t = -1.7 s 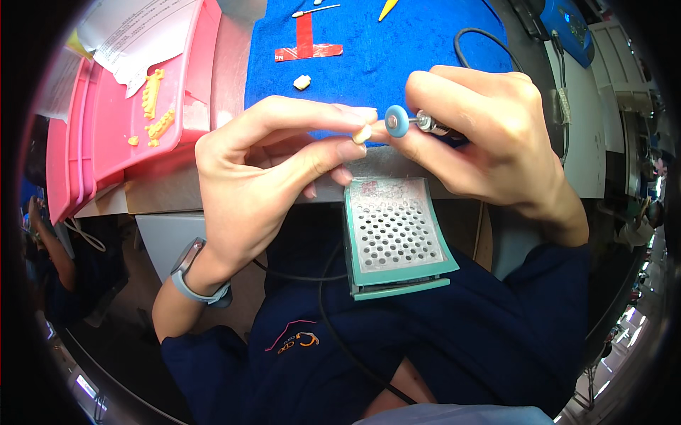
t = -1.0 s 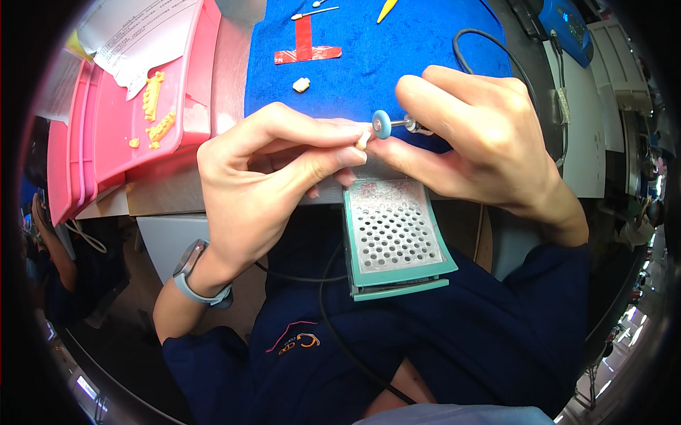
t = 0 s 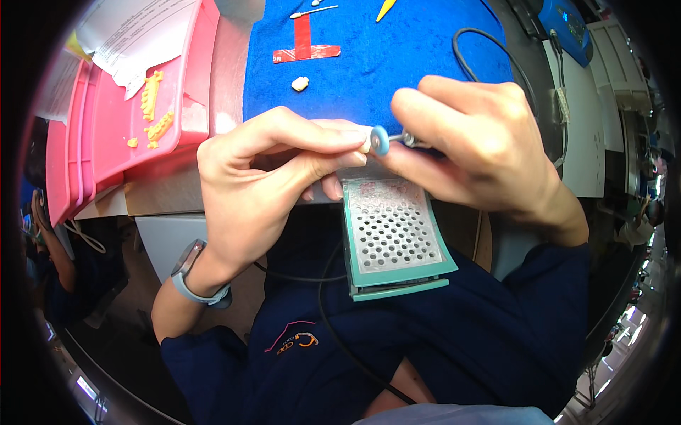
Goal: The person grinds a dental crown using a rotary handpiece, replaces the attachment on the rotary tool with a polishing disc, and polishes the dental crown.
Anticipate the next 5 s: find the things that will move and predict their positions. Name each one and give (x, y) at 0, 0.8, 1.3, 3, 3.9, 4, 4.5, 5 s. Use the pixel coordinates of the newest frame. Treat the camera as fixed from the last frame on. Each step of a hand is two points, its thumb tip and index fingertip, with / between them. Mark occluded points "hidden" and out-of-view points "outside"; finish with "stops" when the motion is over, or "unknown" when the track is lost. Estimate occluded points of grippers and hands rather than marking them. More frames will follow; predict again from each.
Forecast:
rotary handpiece with blue disc: (414, 140) (414, 140) (428, 124) (412, 150) (410, 140) (410, 139) (412, 143) (413, 148)
small ivory dental crown: (365, 146) (365, 145) (357, 132) (363, 151) stops
left hand: (339, 151)/(338, 148) (333, 149)/(338, 149) (334, 141)/(334, 119) (335, 148)/(333, 152) stops
right hand: (397, 151)/(416, 130) (399, 149)/(422, 137) (395, 132)/(415, 114) (397, 149)/(425, 138) (393, 149)/(419, 130) (394, 146)/(419, 127) (396, 150)/(424, 137) (398, 155)/(425, 140)

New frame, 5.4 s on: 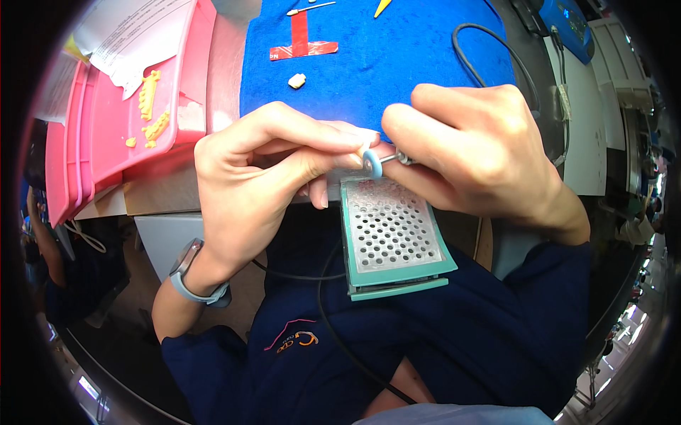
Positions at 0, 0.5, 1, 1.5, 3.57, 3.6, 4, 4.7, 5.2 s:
rotary handpiece with blue disc: (406, 157) (409, 138) (410, 141) (410, 148) (413, 67) (417, 67) (418, 61) stops
small ivory dental crown: (363, 150) (362, 144) (360, 145) (361, 147) (315, 99) (322, 96) (376, 54) (363, 74) (353, 89)
small yellowish tooth die: (297, 81) (297, 81) (297, 81) (297, 81) (297, 81) (297, 81) (297, 81) (311, 90) (321, 96)
left hand: (331, 149)/(332, 144) (343, 148)/(338, 132) (339, 152)/(336, 139) (340, 153)/(337, 139) (301, 96)/(300, 69) (304, 98)/(302, 71) (315, 99)/(307, 62) (298, 86)/(294, 67) (317, 113)/(302, 86)
right hand: (392, 154)/(416, 136) (390, 143)/(419, 124) (395, 148)/(423, 131) (397, 153)/(419, 136) (381, 75)/(383, 39) (378, 80)/(372, 40) (380, 75)/(361, 49) (378, 87)/(356, 77) (367, 102)/(353, 81)

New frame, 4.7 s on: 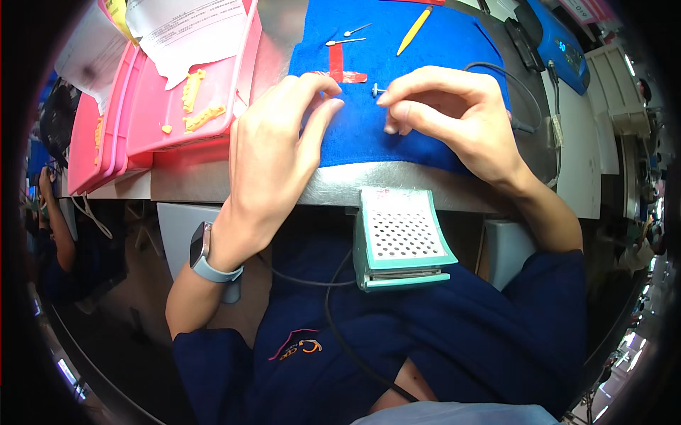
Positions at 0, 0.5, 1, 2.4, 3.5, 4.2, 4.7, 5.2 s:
small ivory dental crown: (388, 103) (380, 114) (379, 137) (386, 148) (366, 135) (386, 147) stops
small yellowish tooth die: (344, 111) (352, 117) (368, 143) (381, 154) hidden (389, 160) stops
left hand: (331, 108)/(330, 92) (349, 130)/(339, 108) (362, 158)/(348, 130) (358, 170)/(363, 135) (351, 153)/(351, 134) (365, 165)/(375, 124) (365, 163)/(368, 132) (365, 157)/(370, 127)
right hand: (398, 114)/(382, 105) (390, 125)/(380, 108) (388, 155)/(370, 132) (403, 152)/(399, 136) (385, 174)/(378, 147) (401, 169)/(409, 122) (397, 169)/(401, 126) (396, 162)/(400, 125)

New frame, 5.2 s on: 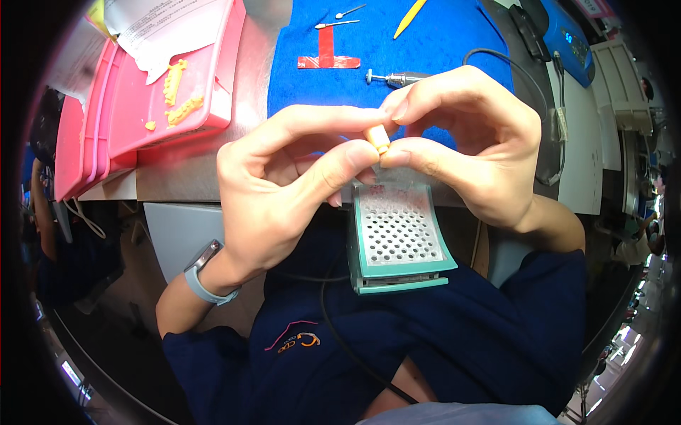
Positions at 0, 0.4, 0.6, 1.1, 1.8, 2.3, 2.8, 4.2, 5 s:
rotary handpiece with blue disc: (412, 80) (412, 80) (412, 80) (412, 80) (412, 80) (412, 80) (412, 80) (419, 133) (420, 141)
small ivory dental crown: (377, 135) (375, 144) (372, 141) (376, 140) (374, 137) (371, 131) (352, 114) (369, 144) (373, 149)
small yellowish tooth die: (383, 149) (383, 157) (382, 153) (382, 154) (379, 149) (376, 139) hidden (375, 114) (375, 114)
left hand: (358, 150)/(364, 114) (357, 156)/(369, 121) (356, 150)/(366, 122) (354, 150)/(364, 118) (354, 149)/(355, 120) (351, 143)/(348, 115) (337, 129)/(333, 98) (354, 161)/(352, 139) (348, 154)/(354, 148)
right hand: (393, 155)/(399, 114) (391, 170)/(392, 125) (390, 165)/(391, 120) (394, 159)/(399, 115) (393, 155)/(398, 115) (386, 154)/(376, 120) (385, 124)/(377, 110) (394, 150)/(421, 121) (402, 147)/(422, 130)

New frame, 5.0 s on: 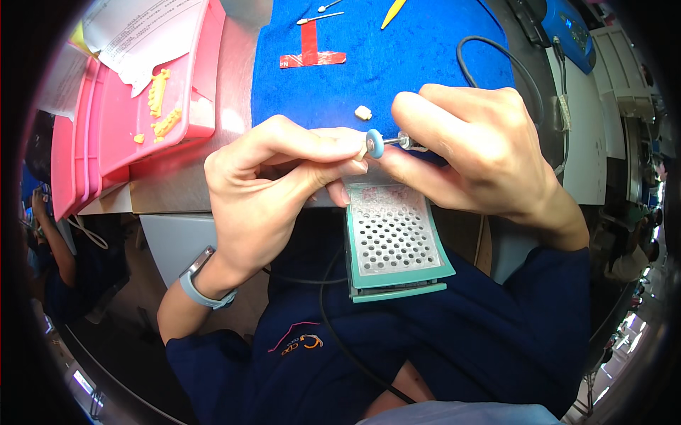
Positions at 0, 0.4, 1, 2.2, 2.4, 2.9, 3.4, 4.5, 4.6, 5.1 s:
rotary handpiece with blue disc: (412, 142) (414, 150) (418, 143) (414, 160) (414, 160) (413, 167) (411, 161) (411, 168) (419, 157) (422, 149)
small ivory dental crown: (362, 152) (363, 154) (364, 154) (363, 161) (362, 161) (361, 163) (362, 161) (363, 166) (364, 162) (364, 161)
left hand: (336, 159)/(341, 153) (339, 159)/(330, 153) (339, 161)/(332, 154) (332, 158)/(326, 160) (332, 158)/(326, 160) (332, 157)/(327, 159) (334, 156)/(328, 158) (332, 154)/(326, 163) (328, 155)/(322, 164) (332, 154)/(327, 160)
right hand: (394, 146)/(415, 128) (396, 153)/(417, 136) (402, 150)/(413, 127) (399, 159)/(415, 145) (399, 159)/(412, 144) (397, 159)/(413, 147) (399, 158)/(410, 139) (398, 162)/(417, 149) (401, 160)/(417, 146) (406, 153)/(418, 137)

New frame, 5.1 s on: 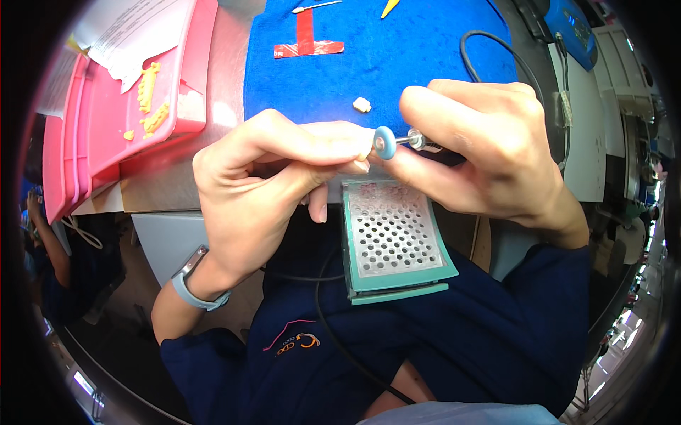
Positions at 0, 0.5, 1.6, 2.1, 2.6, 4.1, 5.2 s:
rotary handpiece with blue disc: (427, 143) (422, 150) (439, 133) (418, 134) (419, 147) (417, 161) (438, 136)
left hand: (329, 148)/(324, 154) (336, 154)/(330, 157) (350, 158)/(345, 130) (346, 156)/(333, 144) (340, 156)/(328, 154) (336, 156)/(332, 161) (346, 161)/(340, 130)
right hand: (407, 147)/(421, 131) (404, 152)/(423, 137) (394, 140)/(424, 128) (395, 147)/(412, 115) (398, 149)/(423, 135) (402, 162)/(429, 143) (399, 131)/(437, 123)

